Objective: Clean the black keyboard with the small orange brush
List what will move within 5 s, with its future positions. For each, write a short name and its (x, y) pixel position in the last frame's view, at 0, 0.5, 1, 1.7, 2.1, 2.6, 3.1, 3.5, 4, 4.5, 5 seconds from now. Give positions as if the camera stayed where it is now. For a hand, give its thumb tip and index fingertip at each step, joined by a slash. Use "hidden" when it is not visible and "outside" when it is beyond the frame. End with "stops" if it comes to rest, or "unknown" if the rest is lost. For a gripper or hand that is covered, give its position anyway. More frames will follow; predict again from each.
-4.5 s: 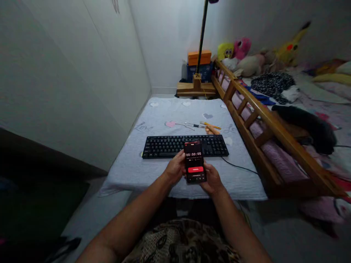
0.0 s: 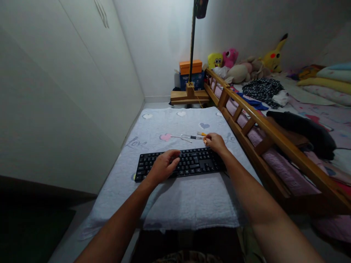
small orange brush: (205, 134) (205, 135) (205, 134) (227, 128) (227, 147) (228, 147) (197, 145) (214, 132) (193, 148) (191, 150) (194, 151)
left hand: (179, 158)/(181, 154) (179, 151)/(181, 147) (172, 151)/(174, 149) (143, 154)/(143, 152) (141, 154)/(141, 152) (141, 154)/(142, 152) (141, 145)/(141, 144) (143, 142)/(142, 141) stops
right hand: (207, 139)/(204, 140) (206, 135)/(204, 135) (205, 135)/(204, 135) (224, 129)/(221, 129) (224, 149)/(224, 154) (225, 148)/(224, 151) (192, 144)/(192, 140) (208, 132)/(209, 133) (189, 147)/(191, 148) (189, 146)/(189, 150) (193, 142)/(193, 150)

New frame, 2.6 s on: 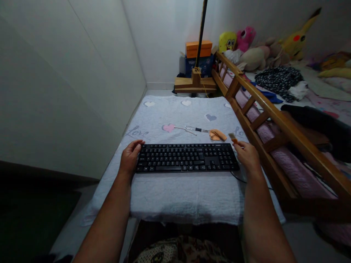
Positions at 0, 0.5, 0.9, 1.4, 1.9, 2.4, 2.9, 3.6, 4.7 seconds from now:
small orange brush: (236, 142) (203, 139) (223, 126) (198, 142) (196, 143) (198, 145) (196, 148) (205, 142) (224, 139)
left hand: (142, 144)/(143, 142) (143, 135)/(142, 134) stops
right hand: (234, 144)/(232, 147) (198, 138)/(198, 133) (218, 125)/(218, 126) (194, 140)/(197, 142) (195, 139)/(194, 144) (199, 136)/(198, 144) (195, 138)/(196, 147) (204, 139)/(203, 142) (223, 137)/(220, 138)

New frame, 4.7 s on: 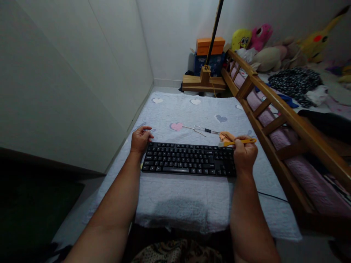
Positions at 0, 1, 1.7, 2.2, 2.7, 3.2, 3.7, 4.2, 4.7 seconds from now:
small orange brush: (237, 142) (198, 147) (204, 146) (213, 147) (216, 146) (206, 147) (235, 144) (229, 144) (228, 145)
right hand: (236, 140)/(233, 142) (197, 146)/(196, 147) (203, 145)/(201, 147) (210, 144)/(208, 145) (214, 144)/(211, 144) (205, 145)/(202, 148) (232, 142)/(228, 142) (230, 142)/(227, 142) (229, 142)/(226, 144)

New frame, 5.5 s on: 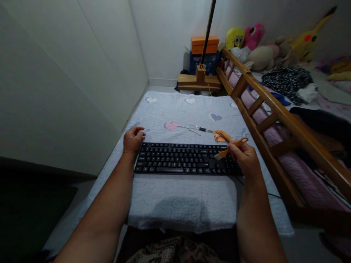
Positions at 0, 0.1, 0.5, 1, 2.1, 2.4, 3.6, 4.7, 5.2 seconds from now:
small orange brush: (230, 149) (232, 147) (232, 150) (231, 146) (232, 156) (228, 149) (219, 151) (227, 166) (233, 170)
right hand: (228, 143)/(227, 149) (231, 142)/(229, 148) (231, 146)/(228, 150) (229, 143)/(227, 147) (230, 151)/(229, 158) (226, 147)/(224, 151) (218, 150)/(214, 152) (225, 161)/(223, 167) (230, 165)/(228, 171)

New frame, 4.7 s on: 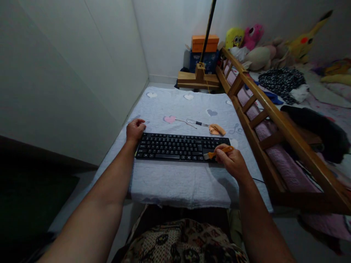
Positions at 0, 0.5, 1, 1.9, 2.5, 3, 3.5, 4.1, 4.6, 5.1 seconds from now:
small orange brush: (218, 153) (222, 156) (226, 152) (227, 161) (233, 156) (233, 140) (235, 152) (236, 143) (240, 155) (240, 142)
right hand: (216, 148)/(214, 154) (220, 152)/(218, 158) (226, 149)/(222, 154) (226, 157)/(223, 163) (233, 154)/(229, 157) (233, 138)/(229, 141) (234, 147)/(234, 157) (235, 139)/(231, 143) (239, 151)/(236, 158) (240, 138)/(236, 141)

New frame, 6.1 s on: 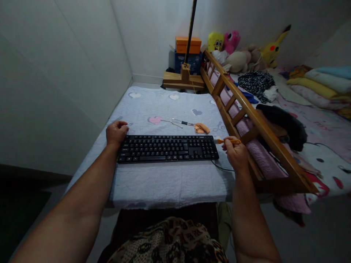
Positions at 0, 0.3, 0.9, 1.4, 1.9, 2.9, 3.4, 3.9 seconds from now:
small orange brush: (227, 142) (224, 139) (231, 151) (221, 140) (222, 143) (217, 141) (221, 151) (215, 140)
right hand: (227, 139)/(223, 142) (224, 137)/(221, 139) (230, 148)/(228, 155) (221, 138)/(218, 140) (222, 139)/(219, 143) (216, 139)/(213, 141) (221, 148)/(218, 154) (215, 138)/(212, 140)

